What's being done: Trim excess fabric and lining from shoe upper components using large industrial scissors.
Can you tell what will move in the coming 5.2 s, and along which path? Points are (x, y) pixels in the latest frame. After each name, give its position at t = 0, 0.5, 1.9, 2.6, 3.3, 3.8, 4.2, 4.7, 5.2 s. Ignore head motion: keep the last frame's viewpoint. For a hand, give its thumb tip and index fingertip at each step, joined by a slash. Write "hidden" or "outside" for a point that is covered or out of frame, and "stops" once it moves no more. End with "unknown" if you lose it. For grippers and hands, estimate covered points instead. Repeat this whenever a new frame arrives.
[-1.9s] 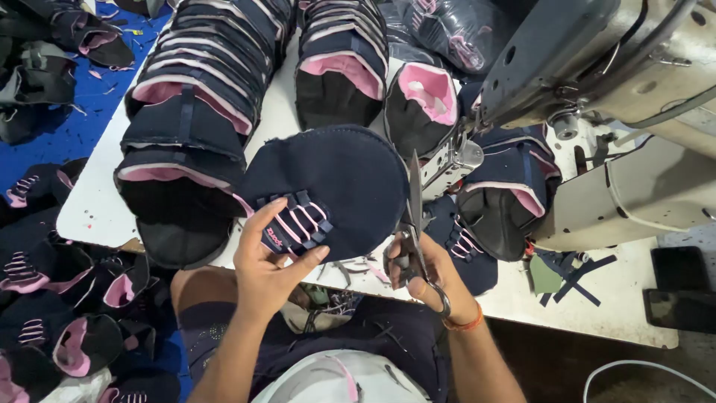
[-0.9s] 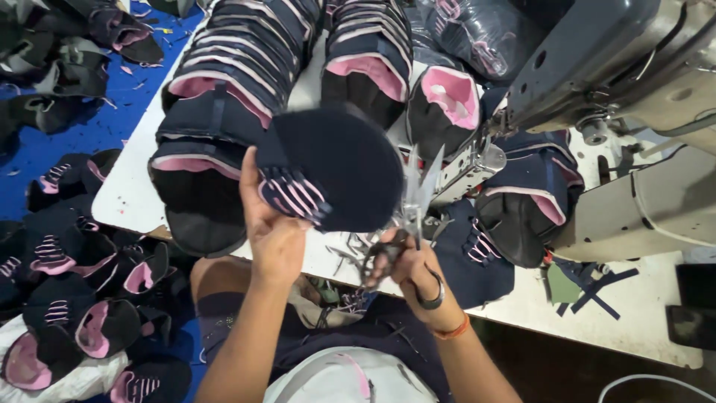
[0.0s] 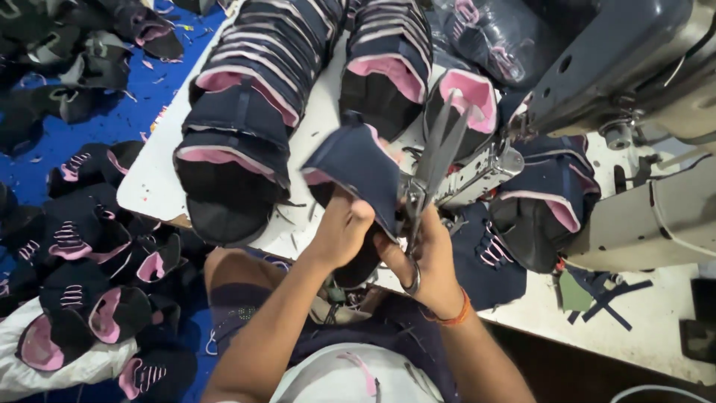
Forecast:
large metal scissors: (418, 201) (354, 321) (405, 264) (412, 263) (444, 224) (440, 182) (419, 212) (432, 253) (362, 303)
navy shoe upper with pink lining: (356, 190) (302, 158) (303, 156) hidden hidden hidden hidden hidden hidden
navy shoe upper with pink lining: (383, 87) (383, 87) (383, 87) (383, 87) (379, 135) (397, 246) (342, 258) (253, 231) (238, 236)
left hand: (364, 209)/(376, 180) (243, 130)/(295, 86) (304, 173)/(320, 125) (304, 144)/(307, 120) (342, 152)/(335, 138) (349, 209)/(354, 170) (363, 206)/(367, 176) (270, 131)/(296, 112) (261, 127)/(280, 105)
right hand: (378, 241)/(393, 195) (383, 366)/(334, 334) (418, 329)/(384, 293) (395, 293)/(391, 274) (411, 240)/(435, 220) (405, 216)/(420, 199) (381, 246)/(403, 220) (393, 303)/(396, 261) (394, 346)/(346, 324)

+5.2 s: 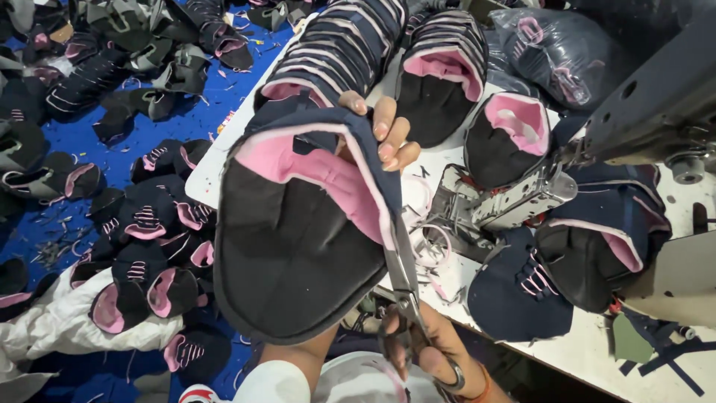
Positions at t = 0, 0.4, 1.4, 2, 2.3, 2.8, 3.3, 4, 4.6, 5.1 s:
large metal scissors: (408, 308) (400, 318) (414, 306) (413, 302) (423, 305) (421, 309) (413, 320) (399, 312) (401, 306) (421, 296)
navy shoe upper with pink lining: (304, 224) (293, 220) (302, 238) (304, 247) (308, 255) (296, 252) (250, 268) (257, 236) (261, 234) (284, 243)
left hand: (335, 127)/(357, 108) (335, 125)/(349, 116) (355, 158)/(383, 153) (378, 169)/(399, 167) (387, 180)/(413, 181) (382, 199)/(415, 205) (306, 205)/(367, 180) (318, 185)/(384, 206) (324, 188)/(394, 211) (344, 211)/(396, 226)
right hand: (437, 355)/(389, 326) (427, 378)/(380, 342) (425, 364)/(402, 330) (424, 364)/(398, 326) (439, 360)/(404, 324) (460, 359)/(400, 325) (428, 370)/(398, 336) (411, 363)/(391, 335) (421, 358)/(391, 327) (432, 344)/(406, 315)

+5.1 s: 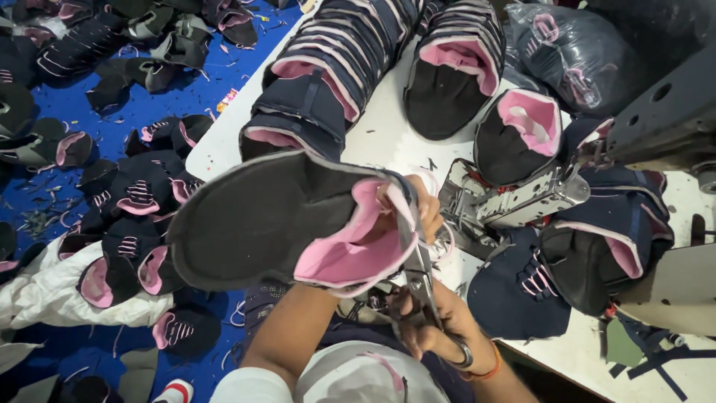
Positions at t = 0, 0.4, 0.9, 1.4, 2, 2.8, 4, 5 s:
large metal scissors: (422, 289) (440, 280) (439, 308) (434, 307) (441, 296) (446, 315) (452, 285) (533, 231)
navy shoe upper with pink lining: (293, 226) (369, 234) (315, 187) (313, 198) (336, 180) (319, 193) (337, 208) (428, 230)
left hand: (354, 198)/(404, 217) (361, 201)/(393, 204) (348, 198)/(379, 191) (379, 192)/(391, 201) (393, 204)/(388, 199) (392, 186)/(391, 183) (380, 220)/(384, 212) (373, 185)/(372, 151)
right hand: (431, 337)/(405, 307) (463, 323)/(422, 306) (508, 350)/(420, 350) (477, 354)/(413, 338) (467, 354)/(427, 336) (518, 349)/(427, 348) (509, 333)/(436, 330) (462, 253)/(483, 212)

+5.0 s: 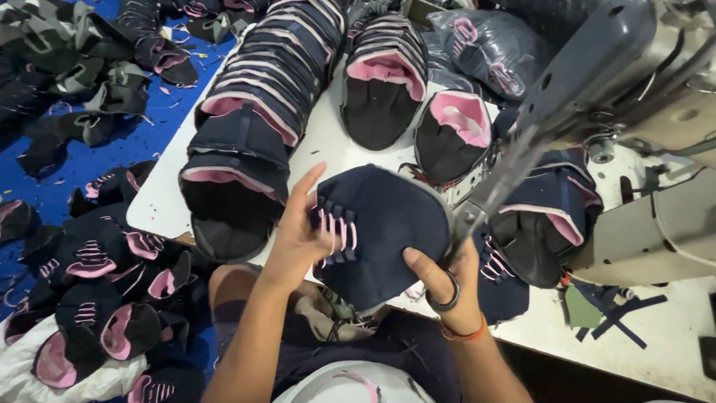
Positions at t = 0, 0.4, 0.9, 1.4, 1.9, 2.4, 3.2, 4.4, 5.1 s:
large metal scissors: (470, 218) (411, 269) (402, 270) (408, 267) (409, 263) (409, 272) (398, 294) (402, 296) (397, 305)
navy shoe upper with pink lining: (378, 235) (322, 211) (327, 221) (329, 224) (324, 224) (316, 225) (298, 231) (277, 235) (282, 238)
left hand: (318, 202)/(314, 169) (301, 218)/(268, 166) (299, 222)/(271, 177) (302, 227)/(272, 177) (306, 227)/(289, 175) (302, 233)/(290, 175) (288, 252)/(290, 190) (294, 270)/(283, 219) (293, 274)/(280, 225)
right hand: (411, 252)/(424, 209) (427, 321)/(381, 280) (414, 323)/(379, 291) (410, 312)/(388, 288) (414, 310)/(392, 285) (420, 323)/(399, 299) (405, 349)/(389, 318) (391, 319)/(404, 286) (388, 325)/(403, 316)

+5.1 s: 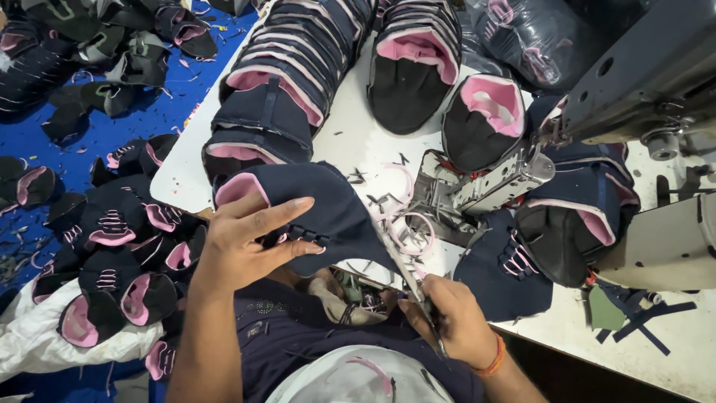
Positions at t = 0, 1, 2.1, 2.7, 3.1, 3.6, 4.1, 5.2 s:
large metal scissors: (416, 289) (420, 282) (475, 214) (461, 229) (521, 212) (424, 224) (360, 340) (375, 318)
navy shoe upper with pink lining: (308, 213) (298, 210) (404, 195) (374, 259) (412, 220) (386, 188) (325, 178) (316, 157)
left hand: (316, 250)/(307, 199) (324, 249)/(319, 215) (386, 232)/(357, 171) (325, 208)/(316, 156) (318, 208)/(299, 176) (361, 208)/(373, 147) (252, 127)/(316, 118) (245, 119)/(310, 106)
right hand: (406, 308)/(423, 301) (403, 306)/(421, 277) (415, 248)/(437, 208) (456, 254)/(442, 247) (451, 240)/(475, 216) (388, 270)/(401, 233) (388, 384)/(352, 352) (399, 365)/(364, 337)

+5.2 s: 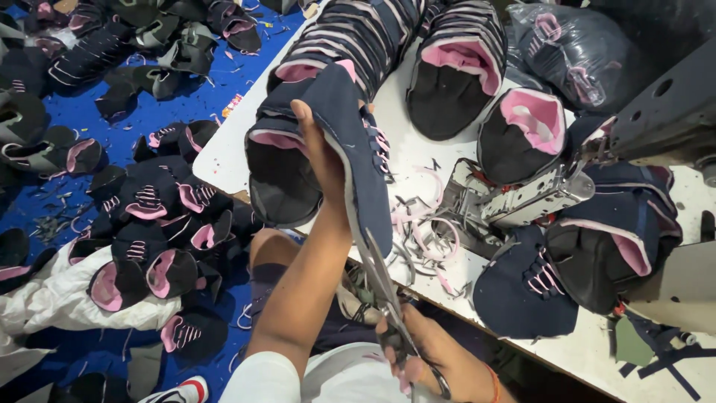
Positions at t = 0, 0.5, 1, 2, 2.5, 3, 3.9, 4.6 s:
large metal scissors: (394, 313) (415, 265) (413, 264) (417, 259) (425, 247) (502, 239) (483, 266) (540, 247)
navy shoe upper with pink lining: (352, 151) (362, 114) (373, 123) (389, 131) (390, 132) (308, 194) (170, 237) (170, 237)
navy shoe upper with pink lining: (451, 87) (451, 87) (451, 87) (451, 87) (451, 87) (451, 87) (451, 87) (572, 53)
left hand: (292, 109)/(352, 102) (315, 93)/(358, 77) (331, 107)/(380, 80) (358, 131)/(374, 79) (364, 126)/(391, 90) (302, 237)/(296, 190) (440, 98)/(411, 80) (545, 28)/outside
right hand: (416, 361)/(380, 332) (407, 309)/(402, 284) (415, 309)/(402, 289) (423, 302)/(406, 287) (419, 304)/(409, 282) (470, 276)/(474, 252) (460, 294)/(462, 279) (508, 264)/(515, 249)

